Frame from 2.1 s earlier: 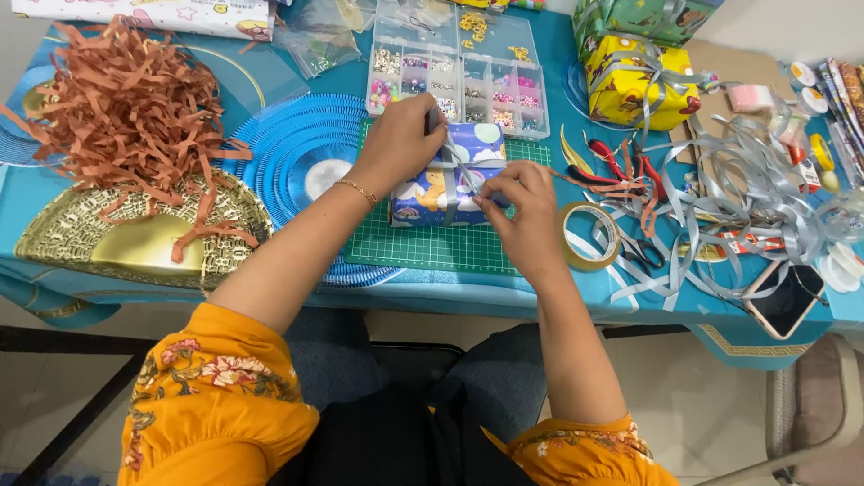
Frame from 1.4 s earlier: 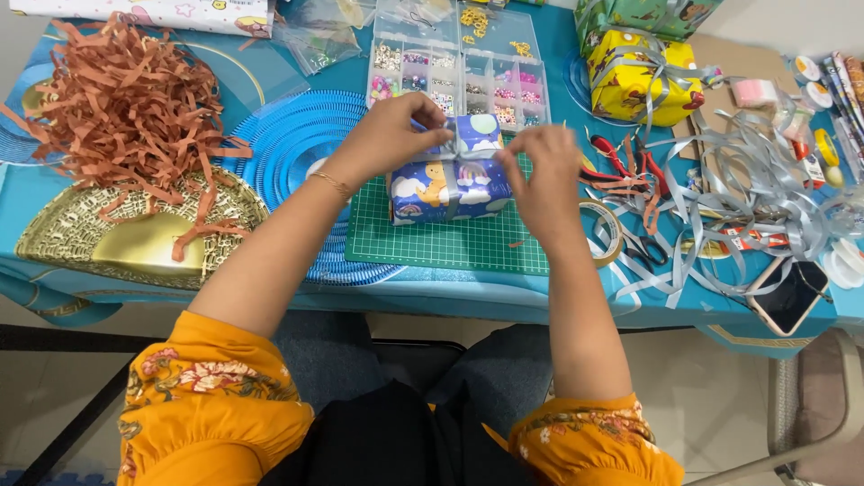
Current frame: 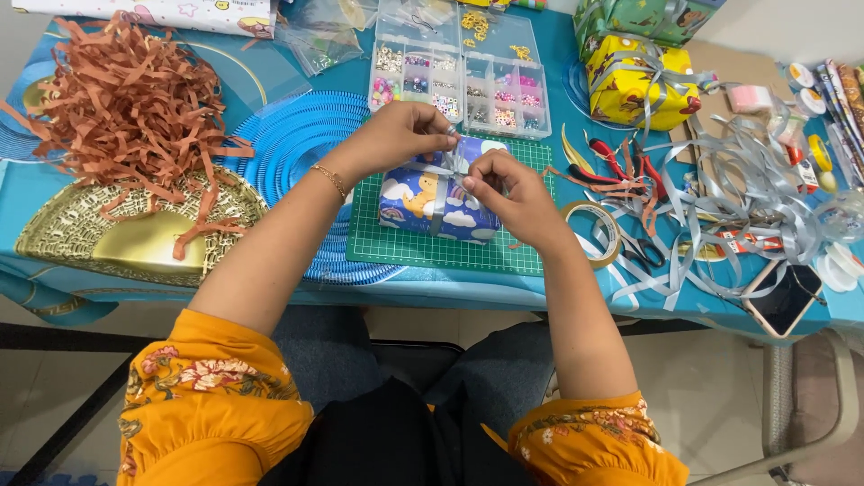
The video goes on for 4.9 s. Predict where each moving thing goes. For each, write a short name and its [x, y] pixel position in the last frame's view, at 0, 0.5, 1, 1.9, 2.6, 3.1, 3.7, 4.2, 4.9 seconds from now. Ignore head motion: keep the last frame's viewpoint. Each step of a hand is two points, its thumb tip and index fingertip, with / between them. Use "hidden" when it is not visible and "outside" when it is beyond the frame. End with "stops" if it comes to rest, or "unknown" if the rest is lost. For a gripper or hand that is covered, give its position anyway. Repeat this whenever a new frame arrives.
blue cartoon-print gift box with silver ribbon: [441, 189] [446, 179] [439, 177] [443, 179] [448, 178] [453, 188] [463, 179] [463, 180] [555, 115]
left hand: [454, 143]/[457, 142] [445, 147]/[446, 145] [429, 126]/[431, 133] [428, 118]/[415, 127] [435, 174]/[409, 125] [441, 231]/[376, 155] [459, 226]/[453, 209] [438, 126]/[447, 134] [463, 194]/[439, 141]
right hand: [466, 183]/[472, 192] [507, 167]/[500, 166] [458, 205]/[468, 202] [464, 208]/[473, 204] [475, 197]/[474, 166] [529, 203]/[507, 194] [500, 205]/[503, 170] [501, 206]/[501, 174] [568, 198]/[575, 151]

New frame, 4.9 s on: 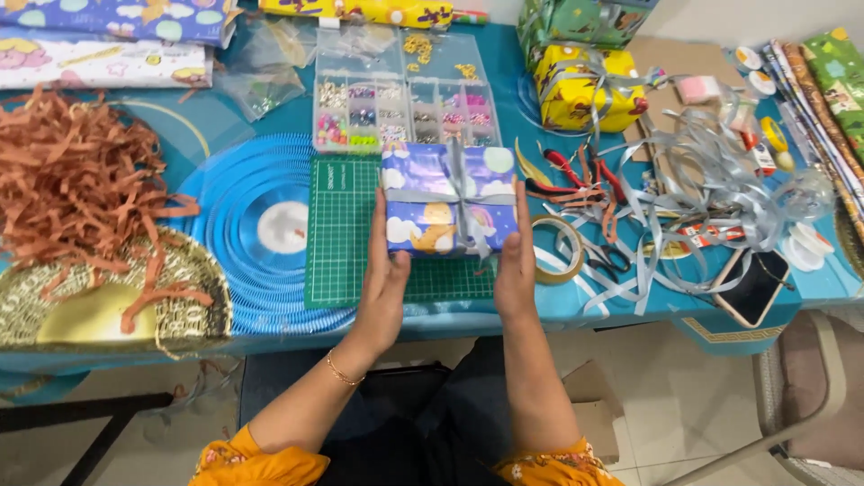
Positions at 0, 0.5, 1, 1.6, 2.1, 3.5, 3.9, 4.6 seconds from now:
blue cartoon-print gift box with silver ribbon: [450, 197] [583, 97] [620, 42] [616, 53] stops
roll of brownish clear tape: [553, 250] [553, 250] [553, 250] [553, 250] [553, 250] [542, 247] [523, 226] [524, 213]
left hand: [404, 247]/[378, 190] [555, 148]/[519, 84] [585, 64]/[574, 24] [447, 272]/[445, 216] [385, 259]/[354, 216] [530, 236]/[527, 210] [533, 205]/[532, 191] [526, 182]/[528, 179]
right hand: [514, 234]/[520, 180] [604, 162]/[646, 83] [647, 86]/[684, 44] [532, 244]/[526, 215] [706, 262]/[738, 270] [521, 273]/[529, 266] [569, 235]/[588, 212] [595, 228]/[603, 220]

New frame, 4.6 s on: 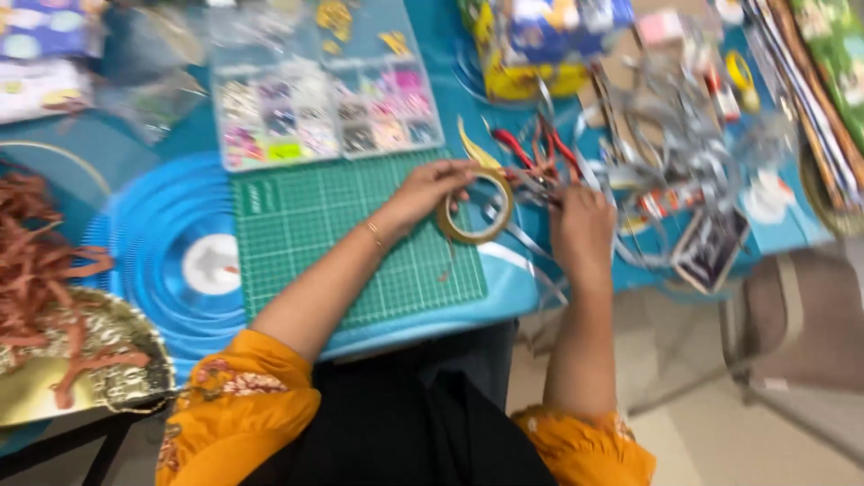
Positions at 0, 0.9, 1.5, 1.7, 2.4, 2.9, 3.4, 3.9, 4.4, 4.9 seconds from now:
roll of brownish clear tape: [474, 205] [432, 189] [539, 163] [522, 170] stops
small clear plastic zip bag: hidden hidden hidden hidden hidden hidden hidden [170, 35] [320, 161] [334, 163]
left hand: [470, 176]/[475, 167] [435, 173]/[446, 165] [390, 225]/[387, 180] [331, 290]/[305, 230] [168, 141]/[152, 147] [122, 126]/[90, 87] [164, 45]/[154, 4] [174, 23]/[185, 28] [297, 161]/[301, 161] [325, 171]/[319, 163]
right hand: [550, 211]/[558, 202] [465, 196]/[463, 184] [555, 189]/[556, 177] [509, 192]/[517, 185] [337, 292]/[330, 276] [340, 288]/[334, 272] [338, 285]/[335, 275] [348, 266]/[337, 254] [344, 165]/[335, 155] [344, 158]/[344, 158]

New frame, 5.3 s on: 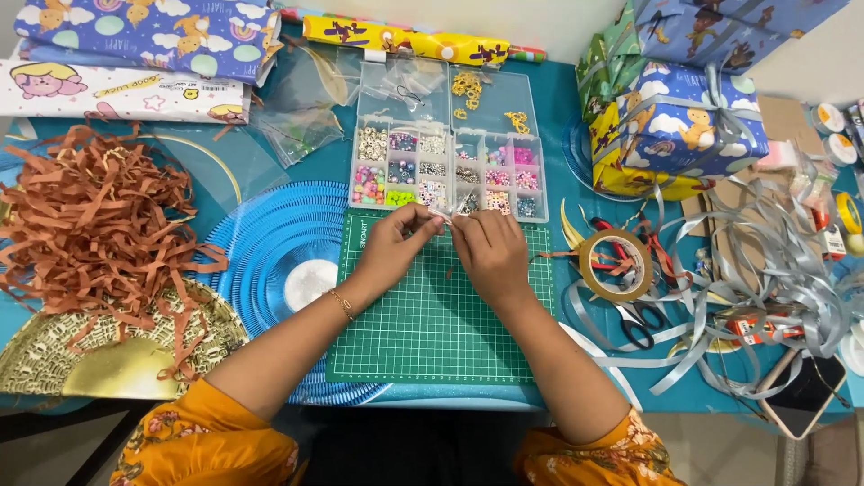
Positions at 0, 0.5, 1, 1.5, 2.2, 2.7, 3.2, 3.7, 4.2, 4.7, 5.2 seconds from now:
small clear plastic zip bag: [445, 219] [445, 237] [444, 241] [447, 234] [442, 231] [435, 239] [438, 235] [439, 239] [434, 237] [368, 181] [359, 168]
left hand: [439, 221]/[441, 224] [442, 232]/[433, 236] [441, 245]/[429, 246] [454, 250]/[456, 206] [446, 238]/[443, 216] [440, 257]/[443, 228] [440, 246]/[448, 231] [447, 254]/[452, 232] [443, 252]/[451, 231] [382, 172]/[376, 154] [365, 162]/[353, 144]
right hand: [454, 222]/[456, 221] [446, 236]/[446, 231] [447, 240]/[456, 249] [462, 233]/[459, 246] [451, 238]/[445, 225] [442, 248]/[445, 240] [447, 237]/[444, 238] [453, 243]/[440, 240] [449, 240]/[439, 244] [475, 207]/[457, 194] [411, 191]/[406, 186]

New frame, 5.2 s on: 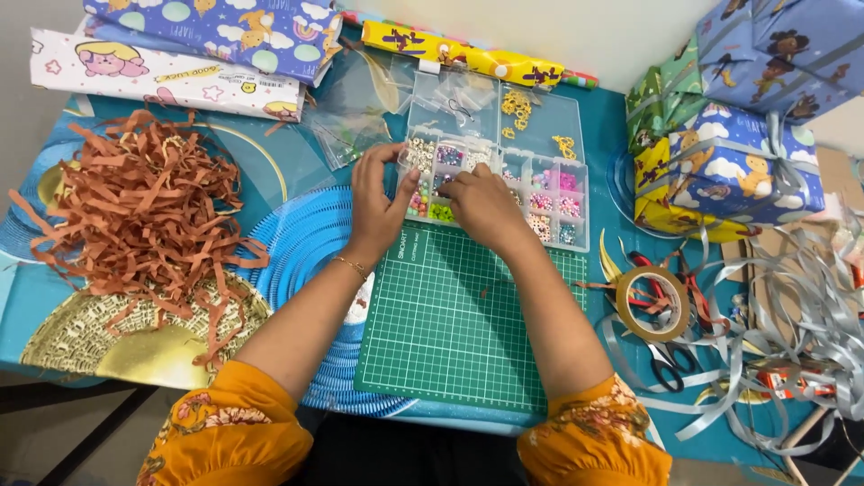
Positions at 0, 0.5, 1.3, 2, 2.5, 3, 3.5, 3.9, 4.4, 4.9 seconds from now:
left hand: [416, 170]/[404, 150] [429, 175]/[413, 151] [434, 180]/[419, 154] [436, 182]/[421, 157] [436, 180]/[421, 158] [436, 181]/[420, 157] [432, 177]/[415, 149] [438, 179]/[420, 149] stops
right hand: [451, 202]/[445, 195] [449, 198]/[442, 195] [436, 193]/[437, 184] [460, 158]/[448, 145] [479, 148]/[464, 161] [467, 160]/[462, 148] [461, 166]/[460, 159] [466, 157]/[458, 146] [464, 165]/[453, 151] [450, 189]/[452, 185]

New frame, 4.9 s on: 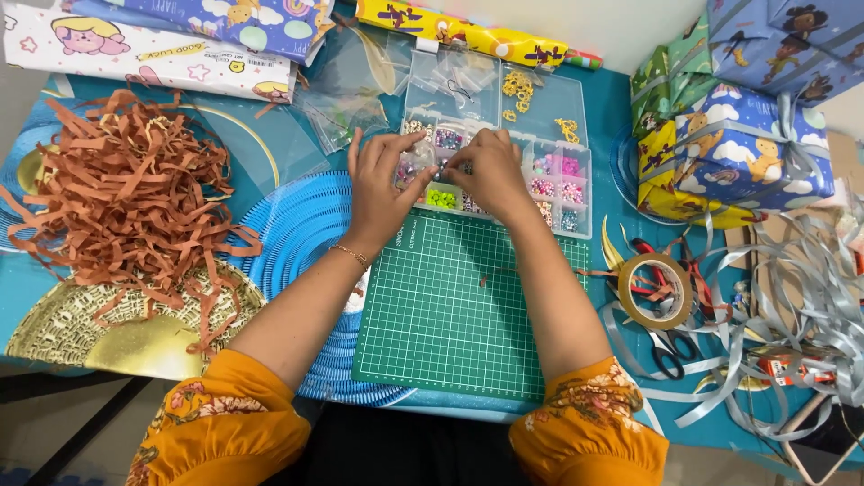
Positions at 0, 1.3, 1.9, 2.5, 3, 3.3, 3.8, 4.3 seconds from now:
small clear plastic zip bag: [420, 159] [427, 166] [424, 169] [420, 163] [422, 162] [420, 160] [432, 180] [527, 240]
left hand: [437, 167]/[424, 134] [445, 175]/[432, 161] [452, 185]/[427, 148] [439, 168]/[427, 134] [441, 168]/[429, 135] [436, 166]/[424, 133] [441, 168]/[438, 168] [438, 171]/[442, 161]
right hand: [450, 175]/[452, 170] [454, 153]/[449, 150] [447, 155]/[440, 152] [456, 163]/[451, 158] [451, 149]/[445, 143] [443, 147]/[433, 124] [449, 178]/[449, 179] [532, 226]/[527, 221]

